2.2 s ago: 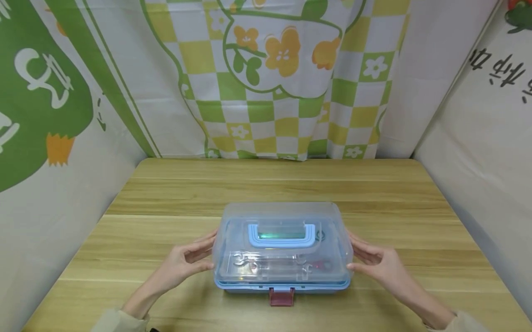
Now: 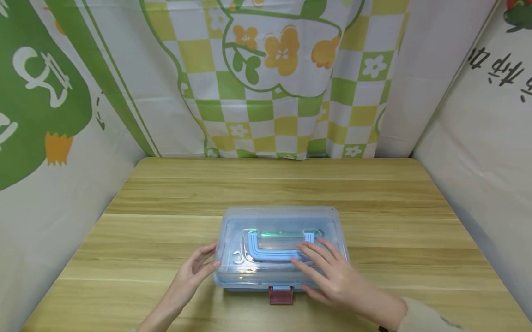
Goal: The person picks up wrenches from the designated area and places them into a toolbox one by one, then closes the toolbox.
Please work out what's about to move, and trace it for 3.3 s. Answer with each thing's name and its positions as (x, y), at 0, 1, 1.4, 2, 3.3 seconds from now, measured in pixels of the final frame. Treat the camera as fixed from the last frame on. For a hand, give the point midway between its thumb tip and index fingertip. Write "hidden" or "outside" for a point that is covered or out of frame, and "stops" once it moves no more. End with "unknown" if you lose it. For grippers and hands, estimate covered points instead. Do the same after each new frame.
right hand: (288, 269) (268, 282) (266, 282) (276, 295) (276, 285)

